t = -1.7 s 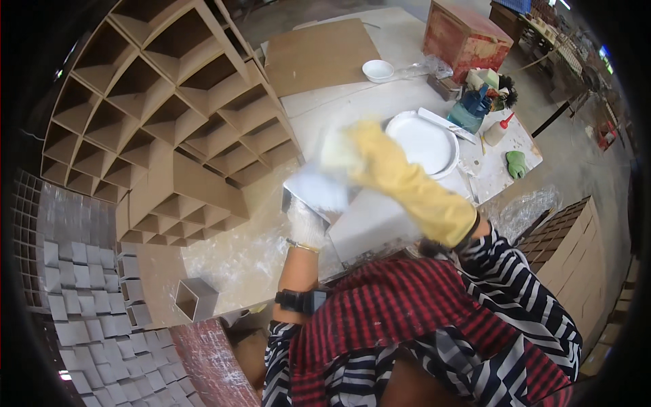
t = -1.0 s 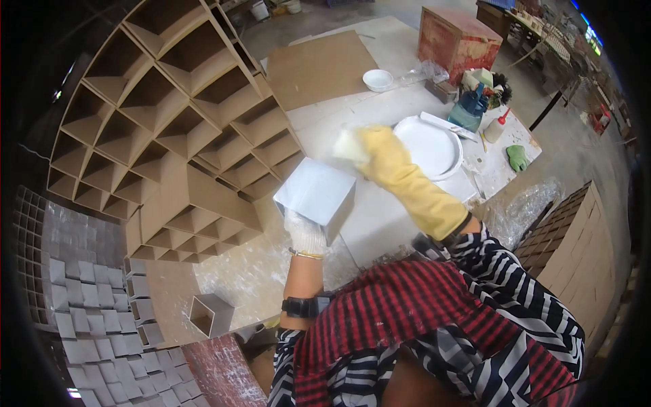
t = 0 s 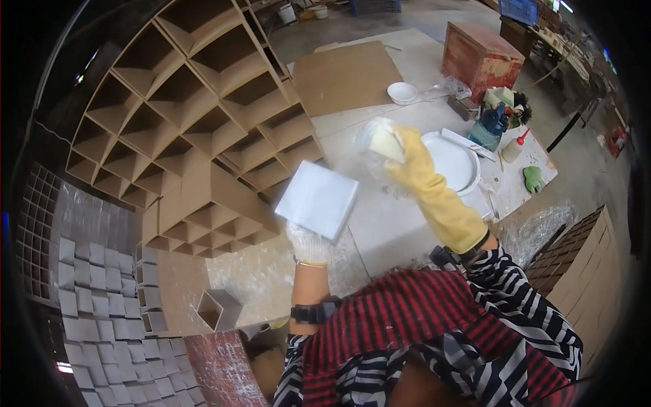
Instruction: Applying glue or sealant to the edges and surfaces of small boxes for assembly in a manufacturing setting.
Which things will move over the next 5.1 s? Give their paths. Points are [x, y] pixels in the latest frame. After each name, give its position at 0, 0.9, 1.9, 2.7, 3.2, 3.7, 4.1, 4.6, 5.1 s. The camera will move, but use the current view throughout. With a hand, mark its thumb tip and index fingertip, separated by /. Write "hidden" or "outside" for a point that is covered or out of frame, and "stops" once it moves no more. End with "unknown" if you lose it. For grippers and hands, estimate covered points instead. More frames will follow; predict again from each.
white-coated small box: [317, 200] [355, 220] [314, 208] [361, 220] [350, 219] [333, 209] [326, 210] [330, 200] [345, 217]
pale yellow sponge: [382, 141] [324, 196] [351, 201] [327, 163] [368, 175] [368, 245] [398, 164] [352, 237] [339, 251]
left hand: [291, 203]/[306, 183] [326, 203]/[341, 196] [290, 210]/[308, 199] [334, 210]/[348, 203] [321, 204]/[339, 195] [312, 199]/[324, 190] [304, 220]/[311, 206] [313, 200]/[333, 187] [351, 209]/[358, 199]
right hand: [381, 164]/[384, 129] [345, 202]/[326, 189] [373, 195]/[349, 168] [340, 174]/[323, 163] [378, 178]/[353, 152] [391, 245]/[356, 228] [412, 183]/[398, 142] [372, 230]/[334, 217] [363, 239]/[322, 236]

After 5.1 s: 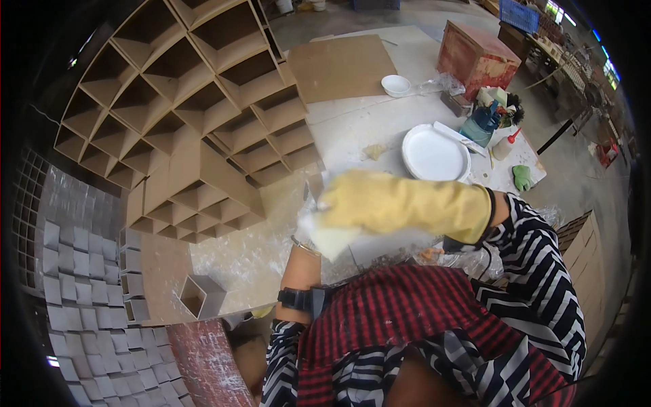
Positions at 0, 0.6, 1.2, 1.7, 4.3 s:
white-coated small box: [334, 201] [331, 201] [313, 200] [298, 194] [333, 195]
pale yellow sponge: [330, 234] [347, 231] [375, 224] [392, 168] [333, 231]
left hand: [341, 193]/[347, 184] [339, 204]/[343, 190] [281, 190]/[299, 178] [271, 202]/[284, 185] [327, 200]/[337, 191]
right hand: [353, 223]/[313, 217] [367, 220]/[328, 209] [396, 227]/[361, 208] [410, 183]/[392, 146] [359, 234]/[315, 229]

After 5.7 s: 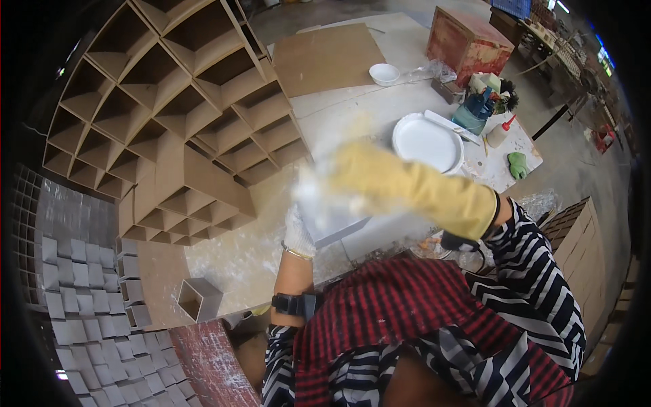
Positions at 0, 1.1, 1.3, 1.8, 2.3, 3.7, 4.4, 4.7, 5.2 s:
white-coated small box: [334, 211] [310, 188] [312, 184] [314, 187] [321, 190] [323, 200] [338, 203] [341, 212] [333, 207]
pale yellow sponge: [318, 193] [330, 163] [323, 214] [307, 235] [314, 233] [312, 174] [310, 142] [304, 197] [328, 159]
left hand: [297, 193]/[316, 184] [283, 186]/[299, 168] [298, 186]/[314, 174] [301, 190]/[316, 179] [321, 194]/[328, 184] [290, 186]/[312, 171] [309, 186]/[323, 179] [320, 193]/[329, 180] [300, 189]/[321, 181]
right hand: [336, 194]/[305, 194] [343, 175]/[314, 153] [341, 208]/[306, 213] [327, 216]/[294, 225] [341, 228]/[296, 229] [331, 176]/[296, 178] [318, 160]/[286, 148] [328, 196]/[296, 203] [348, 172]/[322, 159]

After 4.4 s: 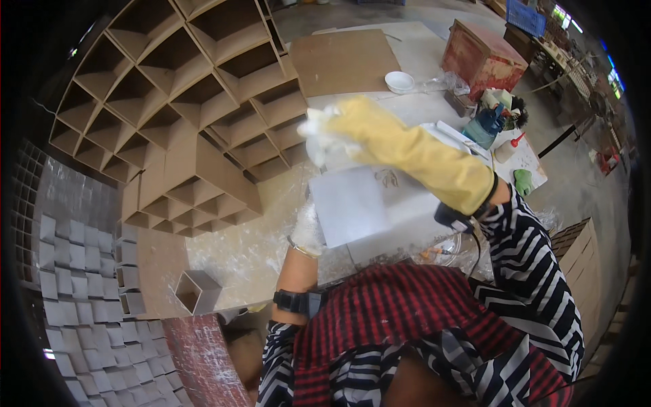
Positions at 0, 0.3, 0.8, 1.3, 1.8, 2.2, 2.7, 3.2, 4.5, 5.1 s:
white-coated small box: [348, 206] [352, 214] [343, 209] [326, 194] [309, 193] [316, 188] [333, 192] [328, 197] [299, 280] [220, 257]
pale yellow sponge: [329, 142] [318, 196] [344, 161] [380, 140] [368, 153] [330, 226] [318, 238] [337, 225] [338, 183] [332, 194]
left hand: [321, 186]/[334, 181] [332, 194]/[341, 182] [311, 189]/[333, 182] [301, 196]/[313, 182] [281, 192]/[296, 177] [307, 192]/[321, 181] [324, 186]/[334, 182] [332, 207]/[338, 198] [305, 283]/[300, 264] [211, 233]/[226, 237]
right hand: [335, 160]/[305, 146] [342, 198]/[310, 202] [362, 175]/[338, 160] [387, 147]/[369, 113] [391, 165]/[356, 127] [355, 222]/[317, 223] [340, 231]/[302, 232] [364, 218]/[325, 216] [355, 188]/[323, 167] [336, 196]/[334, 175]

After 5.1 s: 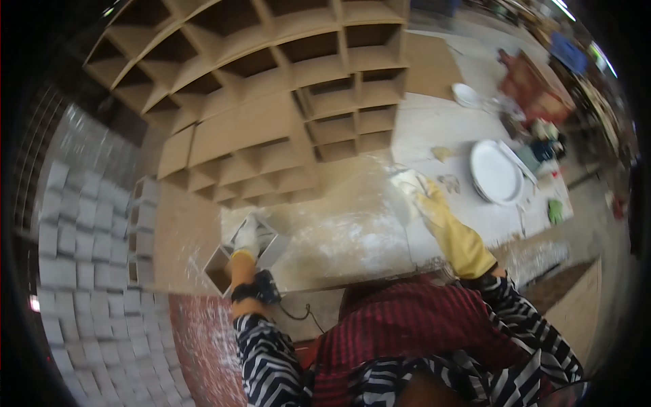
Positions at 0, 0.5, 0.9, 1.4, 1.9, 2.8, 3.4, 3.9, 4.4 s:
pale yellow sponge: [407, 191] [404, 198] [408, 192] [413, 186] [403, 194] [407, 187] [410, 182] [419, 187] [445, 197]
left hand: [250, 213]/[264, 219] [305, 236]/[299, 219] [404, 242]/[383, 239] [506, 225]/[492, 230] [500, 223]/[487, 214] [364, 154]/[334, 160] [281, 169]/[263, 186] [264, 186]/[251, 173] [255, 134]/[262, 127]
right hand: [412, 194]/[411, 172] [408, 195]/[409, 181] [401, 182]/[398, 166] [397, 172]/[397, 159] [400, 176]/[400, 165] [412, 176]/[412, 166] [421, 175]/[420, 164] [429, 182]/[428, 172] [450, 193]/[442, 183]

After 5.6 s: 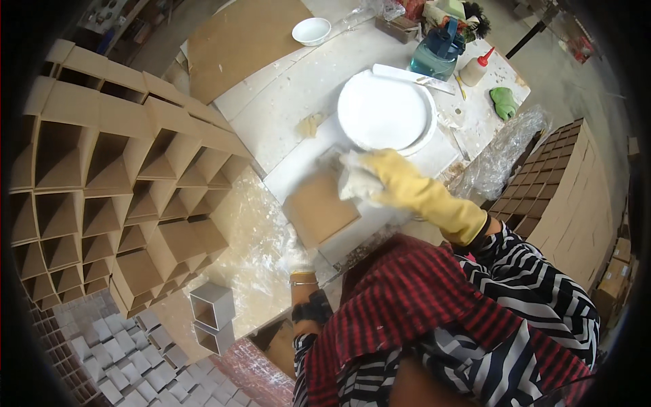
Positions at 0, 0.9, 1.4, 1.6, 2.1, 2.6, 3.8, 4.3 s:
brown small box: [321, 209] [317, 191] [315, 190] [317, 188] [314, 193] [318, 182] [323, 179] [330, 176]
small white-soaked rag: [331, 158] [380, 124] [395, 125] [398, 122] [289, 187] [305, 201] [321, 197] [302, 220]
left hand: [286, 227]/[293, 217] [285, 202]/[292, 193] [283, 201]/[290, 191] [286, 201]/[291, 188] [294, 197]/[294, 186] [294, 191]/[299, 180] stops
right hand: [366, 185]/[348, 157] [377, 127]/[375, 117] [400, 126]/[405, 124] [406, 125]/[396, 119] [300, 181]/[293, 178] [316, 194]/[310, 186] [339, 198]/[328, 190] [324, 220]/[315, 216]

